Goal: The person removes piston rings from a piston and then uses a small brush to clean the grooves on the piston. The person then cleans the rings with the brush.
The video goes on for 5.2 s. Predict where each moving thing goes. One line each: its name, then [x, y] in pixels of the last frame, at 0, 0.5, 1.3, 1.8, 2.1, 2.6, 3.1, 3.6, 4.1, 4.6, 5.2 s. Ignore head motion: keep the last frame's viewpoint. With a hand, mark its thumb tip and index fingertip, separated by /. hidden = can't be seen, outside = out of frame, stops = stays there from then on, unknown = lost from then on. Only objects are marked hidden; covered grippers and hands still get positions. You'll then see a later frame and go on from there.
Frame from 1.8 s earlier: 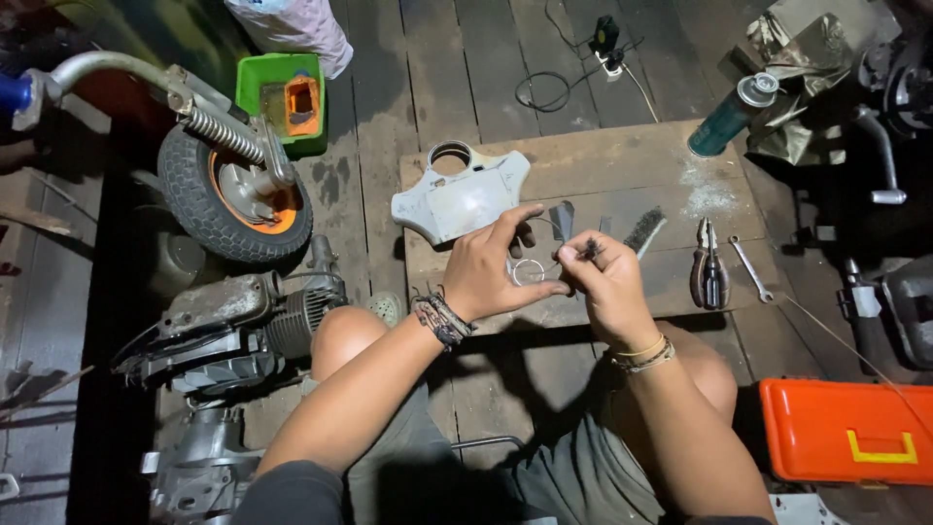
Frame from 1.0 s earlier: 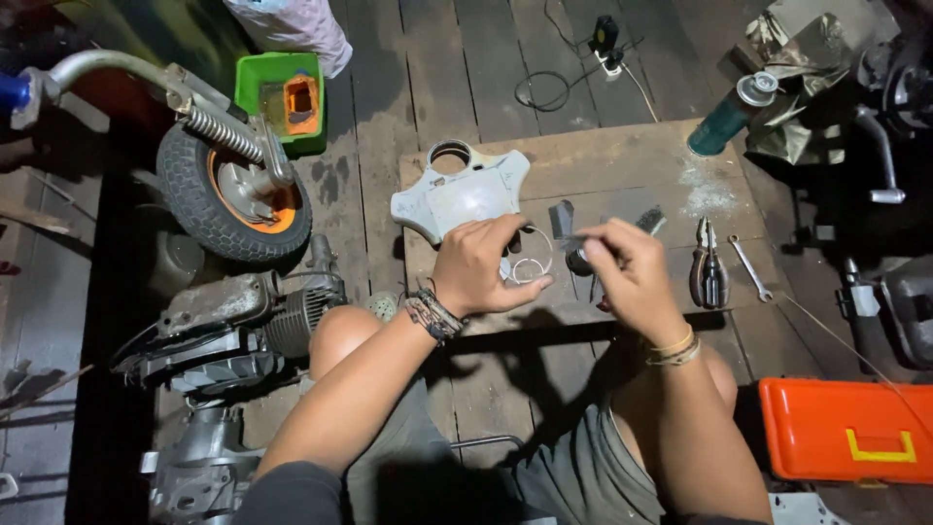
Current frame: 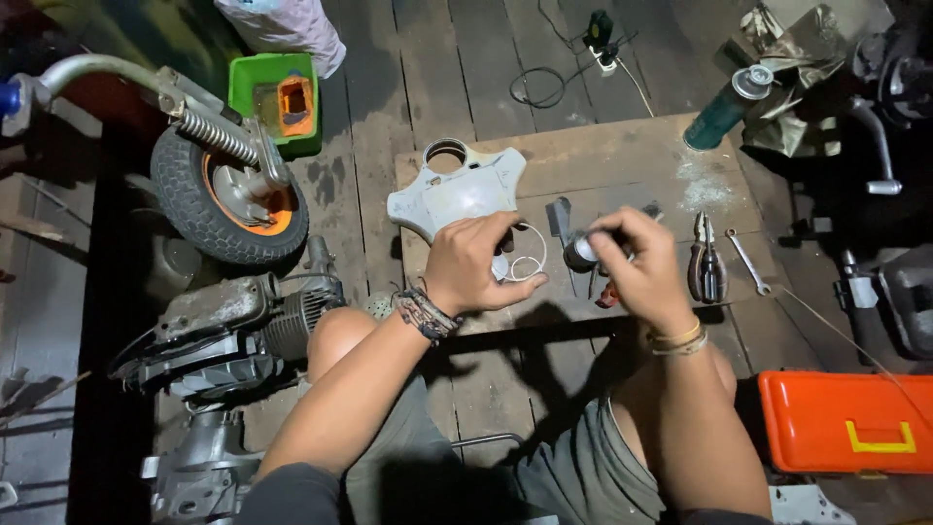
large thin metal piston ring: [520, 251] [532, 261] [531, 255] [531, 259] [528, 260] [525, 265] [529, 266] [530, 266] [539, 264] [531, 250] [524, 250]
small dark folded piece of sandpaper: [586, 236] [570, 249] [576, 247] [564, 259] [562, 260] [589, 238] [564, 258] [589, 229] [570, 254] [567, 251] [580, 229]
left hand: [542, 281]/[521, 227] [553, 293]/[542, 230] [555, 277]/[541, 226] [556, 284]/[537, 230] [557, 286]/[535, 233] [558, 293]/[536, 237] [560, 291]/[537, 239] [561, 293]/[541, 236] [565, 297]/[559, 226] [555, 274]/[546, 217] [547, 272]/[539, 223]
right hand: [593, 232]/[586, 235] [557, 258]/[556, 253] [584, 253]/[571, 249] [568, 253]/[564, 263] [565, 254]/[567, 261] [588, 235]/[592, 239] [568, 253]/[569, 261] [601, 226]/[595, 235] [567, 264]/[558, 264] [554, 264]/[553, 263] [592, 232]/[578, 228]

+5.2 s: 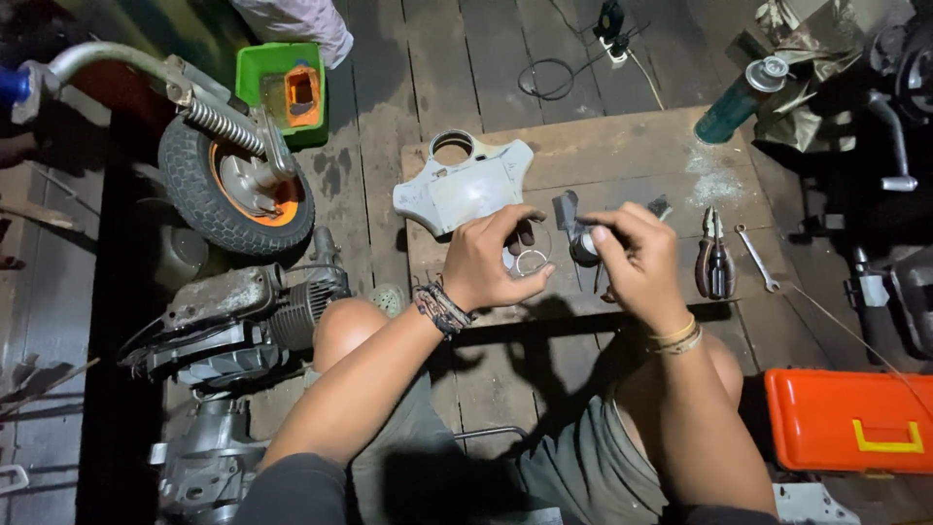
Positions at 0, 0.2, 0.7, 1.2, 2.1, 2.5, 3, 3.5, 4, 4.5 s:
large thin metal piston ring: [528, 244] [527, 249] [532, 250] [532, 253] [541, 237] [537, 238] [543, 237] [544, 254] [542, 265] [543, 268]
small dark folded piece of sandpaper: [585, 223] [573, 236] [588, 224] [586, 233] [587, 239] [581, 234] [584, 240] [583, 247] [596, 236] [603, 233]
left hand: [550, 266]/[543, 216] [551, 268]/[545, 220] [554, 271]/[546, 219] [557, 275]/[544, 222] [558, 272]/[547, 205] [552, 265]/[540, 209] [561, 266]/[544, 206] [560, 286]/[552, 226] [558, 297]/[553, 234] [556, 302]/[555, 239]
right hand: [596, 227]/[582, 222] [579, 235]/[570, 232] [598, 227]/[584, 222] [590, 231]/[586, 231] [572, 244]/[570, 248] [571, 241]/[566, 238] [565, 244]/[564, 253] [606, 232]/[575, 239] [594, 231]/[596, 234] [595, 235]/[598, 232]

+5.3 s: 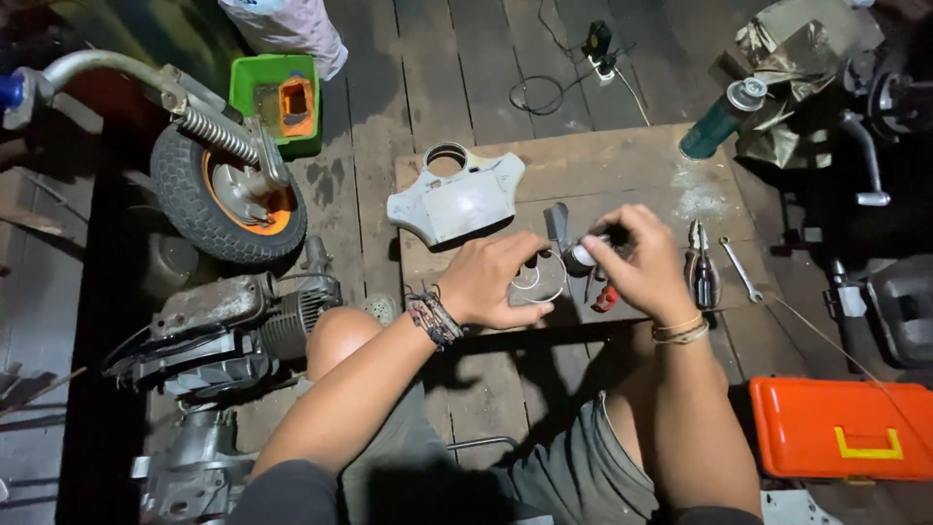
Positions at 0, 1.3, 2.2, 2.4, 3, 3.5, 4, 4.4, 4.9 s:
large thin metal piston ring: [536, 276] [530, 273] [536, 272] [538, 274] [536, 242] [532, 248] [531, 251] [531, 255] [530, 263]
small dark folded piece of sandpaper: [602, 235] [591, 238] [569, 244] [571, 251] [574, 240] [563, 251] [595, 233] [589, 232] [564, 257]
left hand: [550, 311]/[548, 251] [546, 308]/[540, 247] [548, 307]/[548, 246] [549, 308]/[554, 242] [557, 276]/[542, 205] [554, 276]/[540, 219] [550, 281]/[536, 222] [552, 285]/[537, 228] [551, 292]/[537, 236]
right hand: [584, 239]/[598, 228] [575, 241]/[581, 232] [560, 253]/[564, 254] [564, 258]/[565, 265] [561, 242]/[560, 250] [574, 246]/[561, 252] [595, 228]/[592, 233] [598, 230]/[596, 229] [570, 260]/[567, 249]

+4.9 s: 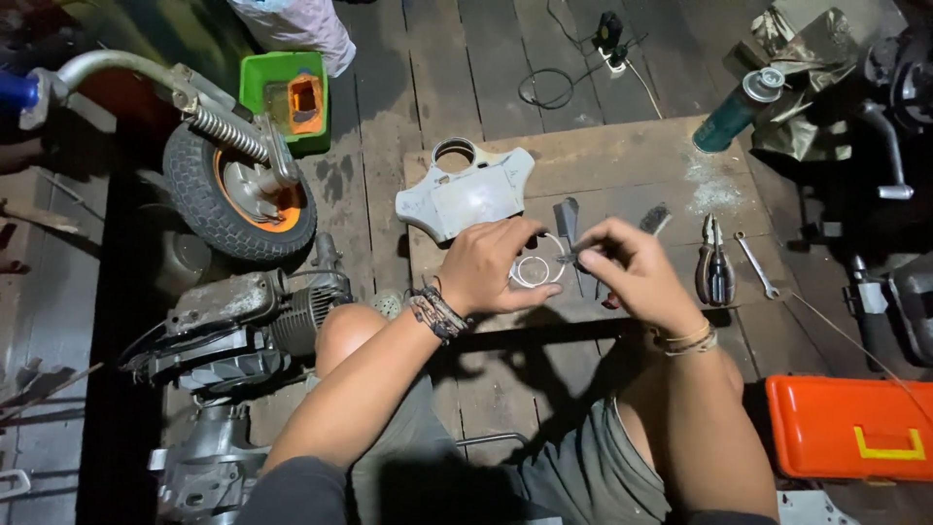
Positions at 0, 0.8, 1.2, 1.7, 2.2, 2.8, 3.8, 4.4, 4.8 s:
small dark folded piece of sandpaper: [573, 254] [598, 228] [602, 226] [575, 249] [597, 238] [576, 246] [584, 234] stops
right hand: [579, 257]/[576, 246] [601, 229]/[602, 223] [603, 227]/[604, 225] [571, 248]/[571, 247] [593, 236]/[594, 235] [576, 257]/[568, 253] [593, 228]/[591, 241] [590, 228]/[591, 234] [593, 225]/[591, 231]

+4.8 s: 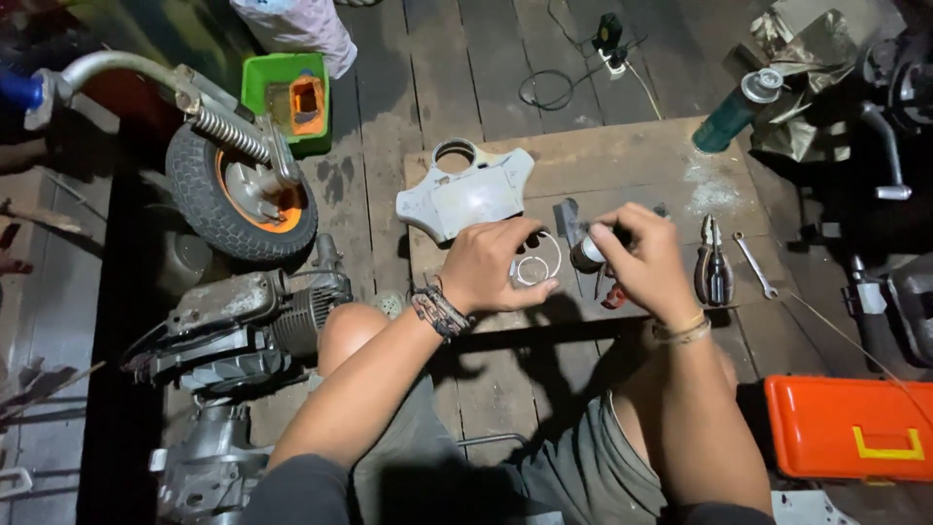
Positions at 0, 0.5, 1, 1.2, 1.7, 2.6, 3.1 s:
large thin metal piston ring: [534, 258] [533, 261] [534, 259] [531, 258] [521, 254] [534, 233] [513, 233]
small dark folded piece of sandpaper: [586, 229] [565, 248] [597, 226] [568, 236] [577, 215] [553, 207] [554, 191]
left hand: [557, 286]/[544, 228] [554, 288]/[544, 234] [558, 284]/[544, 229] [555, 286]/[541, 232] [546, 284]/[529, 230] [564, 255]/[544, 205] [540, 256]/[520, 207]
right hand: [593, 227]/[591, 232] [568, 242]/[569, 254] [609, 223]/[604, 231] [572, 233]/[576, 246] [594, 206]/[595, 231] [560, 205]/[569, 216] [568, 175]/[576, 191]

